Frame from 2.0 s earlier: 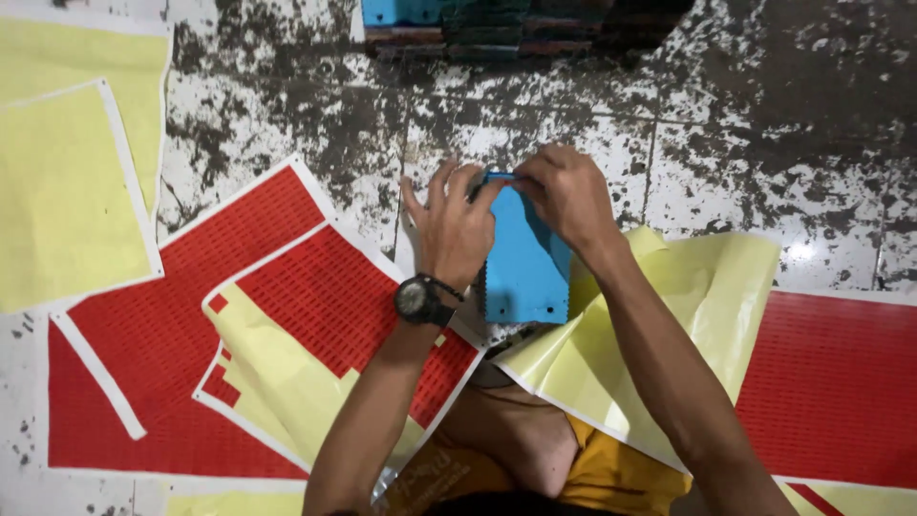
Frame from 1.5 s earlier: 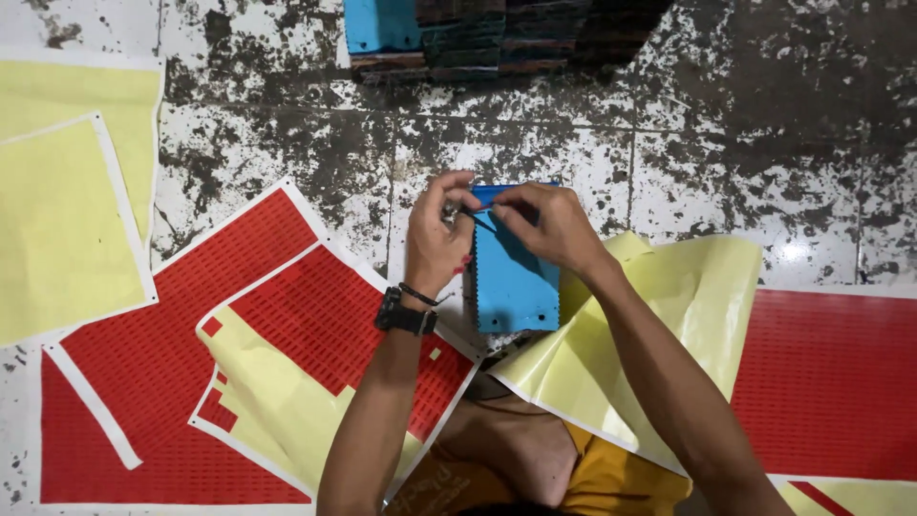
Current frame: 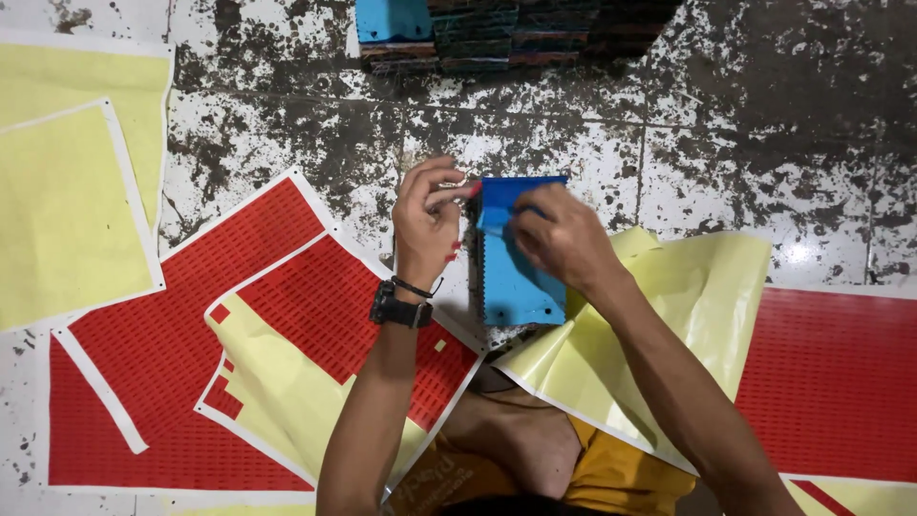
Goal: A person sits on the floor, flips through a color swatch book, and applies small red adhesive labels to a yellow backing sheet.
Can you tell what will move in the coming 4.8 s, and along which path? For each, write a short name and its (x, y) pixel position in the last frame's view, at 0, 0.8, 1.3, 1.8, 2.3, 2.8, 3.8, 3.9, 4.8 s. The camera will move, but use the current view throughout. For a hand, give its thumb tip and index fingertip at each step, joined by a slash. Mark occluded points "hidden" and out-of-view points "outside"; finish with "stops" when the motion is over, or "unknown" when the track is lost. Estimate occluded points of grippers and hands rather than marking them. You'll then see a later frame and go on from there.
small red label: (474, 189) (498, 190) (496, 185) (494, 189) hidden hidden hidden hidden hidden
left hand: (444, 205)/(459, 177) (459, 206)/(477, 185) (473, 197)/(490, 193) (469, 203)/(490, 197) (465, 202)/(473, 168) (465, 197)/(475, 167) (457, 204)/(478, 185) (453, 195)/(463, 166) (459, 190)/(470, 183)
right hand: (520, 224)/(517, 226) (514, 196)/(509, 195) (512, 197)/(511, 192) (516, 183)/(517, 188) (512, 219)/(510, 215) (511, 212)/(509, 208) (518, 180)/(515, 186) (521, 198)/(524, 199) (506, 197)/(502, 195)

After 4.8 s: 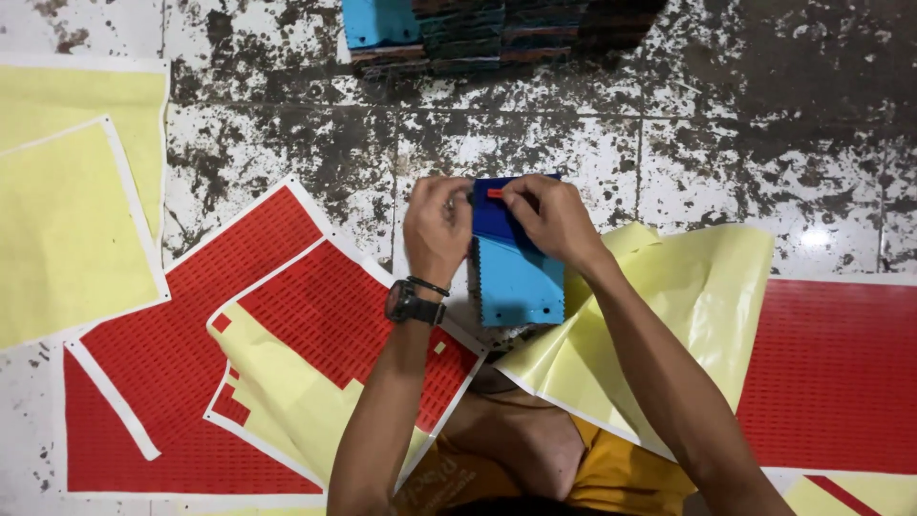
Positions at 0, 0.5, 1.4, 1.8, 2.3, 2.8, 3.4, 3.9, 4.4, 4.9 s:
small red label: hidden hidden (479, 223) (494, 201) (493, 194) (491, 188) hidden hidden hidden hidden
small red label: hidden hidden (474, 238) hidden hidden hidden (478, 234) (492, 188) (496, 182) (490, 190)
left hand: (457, 193)/(468, 186) (468, 200)/(489, 193) (481, 166)/(497, 157) (436, 170)/(441, 154) (465, 197)/(485, 190) (458, 203)/(474, 187) (465, 164)/(481, 159) (465, 189)/(480, 198) (471, 202)/(481, 202) (480, 202)/(479, 197)
right hand: (505, 199)/(501, 197) (510, 198)/(509, 193) (507, 231)/(498, 227) (511, 208)/(506, 207) (504, 191)/(503, 192) (509, 178)/(520, 187) (494, 238)/(487, 236) (509, 198)/(506, 193) (512, 192)/(510, 187) (505, 197)/(500, 191)

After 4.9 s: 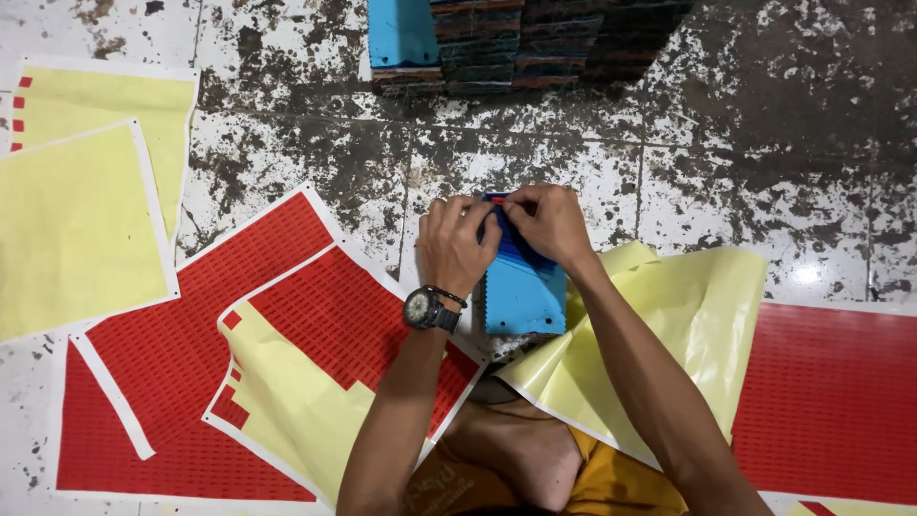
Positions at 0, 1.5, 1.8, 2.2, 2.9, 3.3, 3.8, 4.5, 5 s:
fabric color swatch book: (523, 267) (524, 268) (524, 267) (525, 261) (522, 269) (491, 261) stops
left hand: (487, 213)/(486, 209) (488, 192)/(501, 214) (488, 179)/(501, 211) (499, 222)/(512, 206) (501, 225)/(516, 209) (691, 399)/(727, 402) (673, 443)/(709, 411) (690, 454)/(695, 438) (698, 454)/(693, 432)
right hand: (511, 210)/(506, 204) (523, 261)/(507, 205) (526, 236)/(515, 204) (533, 324)/(520, 307) (531, 348)/(533, 312) (729, 428)/(740, 406) (679, 429)/(692, 430) (693, 440)/(705, 442) (680, 452)/(694, 443)

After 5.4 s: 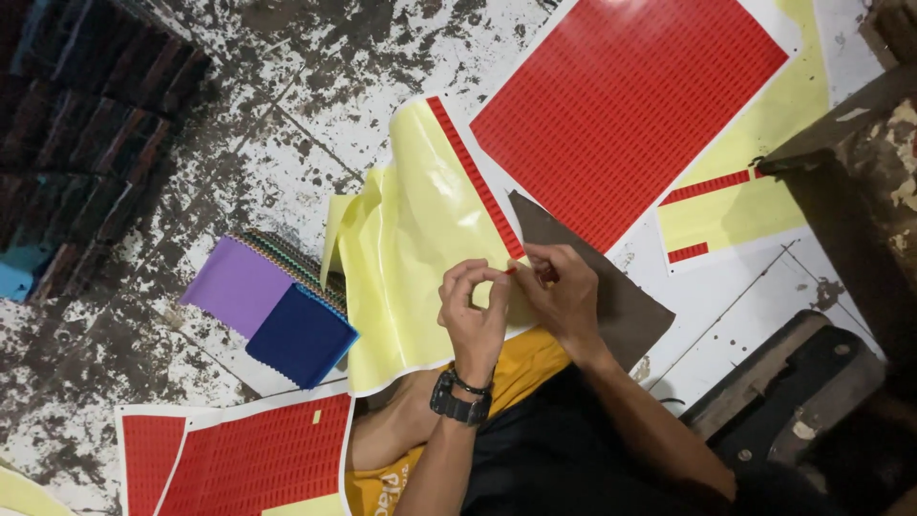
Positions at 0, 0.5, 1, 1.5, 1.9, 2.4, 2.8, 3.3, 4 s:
left hand: (506, 276)/(504, 277) (512, 275)/(477, 240) (508, 267)/(467, 240) (492, 268)/(458, 247) (504, 273)/(458, 231) (514, 277)/(475, 225) (512, 272)/(451, 226) (490, 257)/(441, 226) (444, 259)/(430, 224)
right hand: (507, 267)/(524, 248) (512, 282)/(515, 268) (507, 278)/(509, 263) (503, 259)/(518, 244) (509, 269)/(518, 256) (510, 263)/(515, 265) (516, 266)/(513, 270) (505, 246)/(517, 238) (513, 244)/(517, 241)

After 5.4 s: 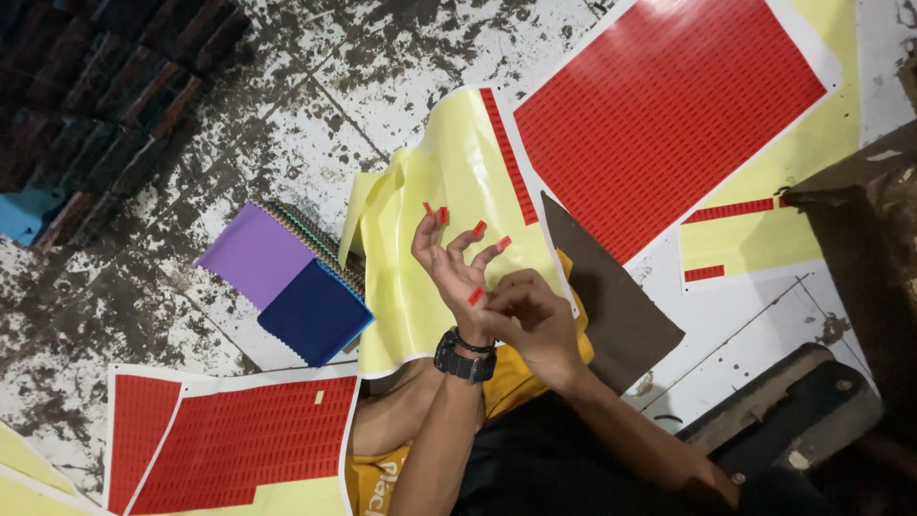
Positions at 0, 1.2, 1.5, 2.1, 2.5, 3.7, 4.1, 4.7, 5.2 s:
small red label: hidden hidden hidden hidden hidden (227, 257) (237, 249) (246, 245) hidden
left hand: (437, 245)/(432, 216) (443, 247)/(440, 219) (448, 246)/(441, 218) (419, 235)/(419, 208) (328, 270)/(326, 241) (218, 298)/(213, 281) (225, 289)/(226, 269) (225, 288)/(201, 257) (235, 280)/(205, 248)
right hand: (476, 318)/(488, 307) (528, 225)/(535, 223) (526, 224)/(534, 217) (503, 275)/(508, 270) (403, 332)/(419, 321) (238, 255)/(240, 251) (246, 246)/(250, 244) (250, 234)/(257, 231) (242, 256)/(237, 252)

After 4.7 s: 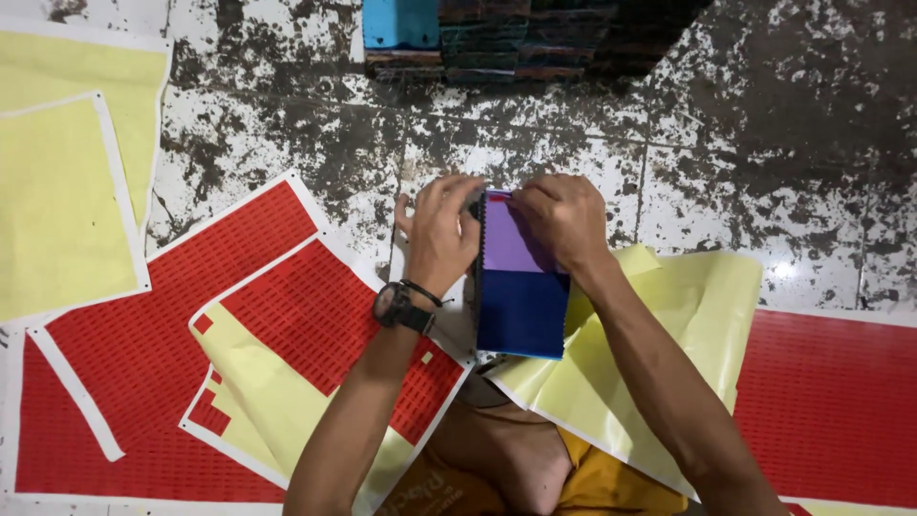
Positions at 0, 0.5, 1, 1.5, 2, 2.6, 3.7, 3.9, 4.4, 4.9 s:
small red label: hidden hidden hidden hidden hidden hidden (479, 194) (493, 208) (496, 200) (495, 194)
left hand: (464, 215)/(482, 181) (479, 218)/(493, 179) (480, 221)/(493, 176) (472, 217)/(490, 182) (478, 219)/(492, 184) (472, 207)/(493, 199) (450, 214)/(468, 183) (468, 215)/(489, 188) (457, 219)/(480, 202) (470, 212)/(493, 197)
right hand: (513, 195)/(519, 199) (517, 214)/(513, 206) (515, 210)/(512, 209) (514, 213)/(510, 206) (515, 211)/(511, 208) (512, 203)/(510, 198) (513, 226)/(518, 221) (511, 215)/(508, 206) (512, 209)/(509, 210) (519, 196)/(516, 177)

